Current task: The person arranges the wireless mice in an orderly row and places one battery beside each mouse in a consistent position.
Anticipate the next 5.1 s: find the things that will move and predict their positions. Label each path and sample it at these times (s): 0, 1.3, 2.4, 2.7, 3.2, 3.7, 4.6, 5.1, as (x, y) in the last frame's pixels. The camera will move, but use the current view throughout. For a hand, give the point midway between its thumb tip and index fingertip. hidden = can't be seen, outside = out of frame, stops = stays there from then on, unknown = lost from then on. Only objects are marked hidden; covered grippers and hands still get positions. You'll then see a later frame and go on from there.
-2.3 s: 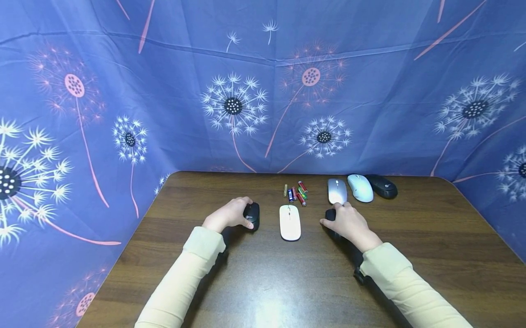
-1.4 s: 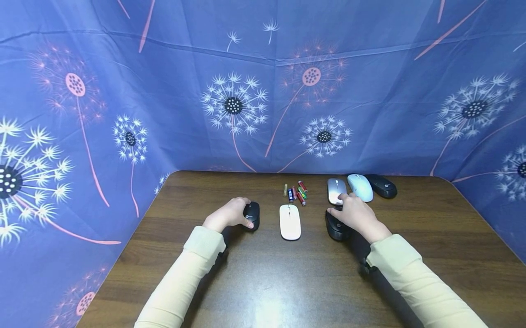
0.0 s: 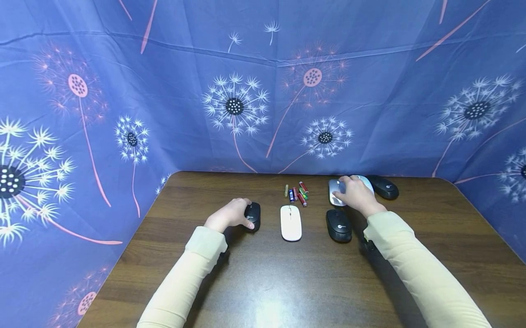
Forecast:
right hand: (344, 187) (336, 186) (337, 186) (337, 186) (338, 183) (340, 179) (337, 177) (330, 179)

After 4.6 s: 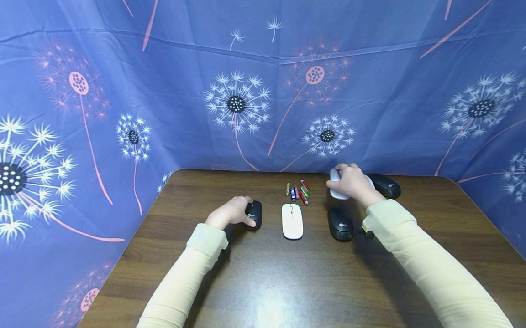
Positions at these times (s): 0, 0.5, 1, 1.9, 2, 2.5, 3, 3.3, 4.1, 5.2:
silver mouse: (338, 184) (331, 187) (324, 190) (302, 213) (300, 216) (284, 234) (272, 254) (264, 262) (258, 268) (261, 269)
right hand: (339, 175) (332, 178) (323, 181) (300, 203) (296, 207) (279, 226) (266, 246) (258, 255) (252, 263) (260, 278)

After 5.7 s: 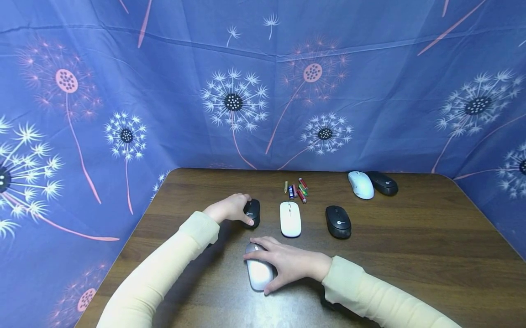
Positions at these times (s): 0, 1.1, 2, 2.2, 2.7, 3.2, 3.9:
silver mouse: (260, 268) (253, 271) (247, 276) stops
right hand: (258, 278) (251, 282) (244, 288) stops

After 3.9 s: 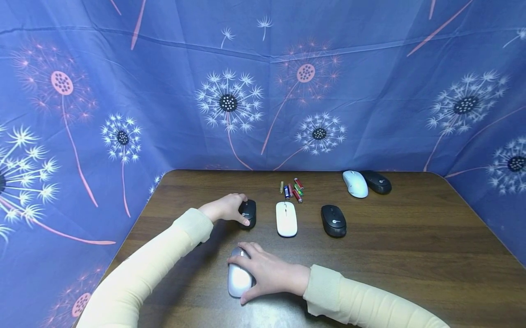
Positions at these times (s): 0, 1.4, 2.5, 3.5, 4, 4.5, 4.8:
right hand: (237, 285) (269, 235) (318, 184) (351, 176) (357, 178) stops

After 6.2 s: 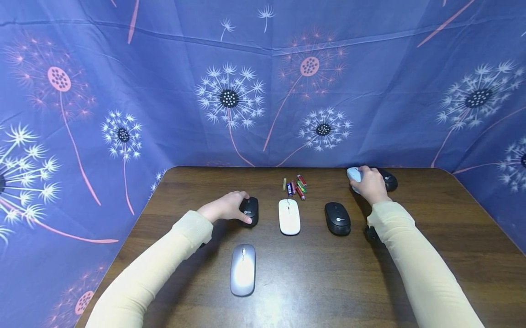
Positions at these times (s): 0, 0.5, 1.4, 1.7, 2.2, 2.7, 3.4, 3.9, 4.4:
light blue mouse: (358, 179) (358, 179) (362, 172) (364, 170) (364, 168) (362, 167) (360, 168) (357, 169) (352, 173)
right hand: (364, 175) (363, 175) (368, 169) (370, 167) (370, 166) (370, 166) (368, 167) (365, 168) (359, 172)

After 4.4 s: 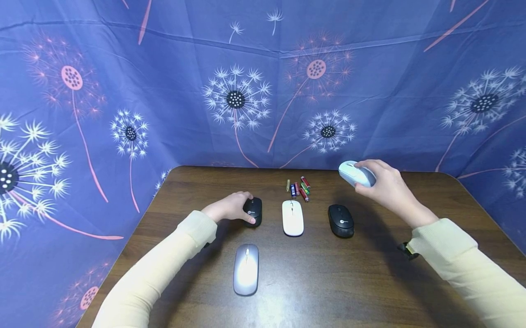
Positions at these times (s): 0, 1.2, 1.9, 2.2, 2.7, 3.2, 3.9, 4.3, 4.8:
light blue mouse: (358, 175) (339, 195) (329, 212) (325, 219) (320, 231) (313, 240) (303, 254) (302, 256) (300, 261)
right hand: (363, 175) (345, 197) (334, 215) (331, 223) (324, 235) (317, 245) (307, 259) (305, 262) (303, 269)

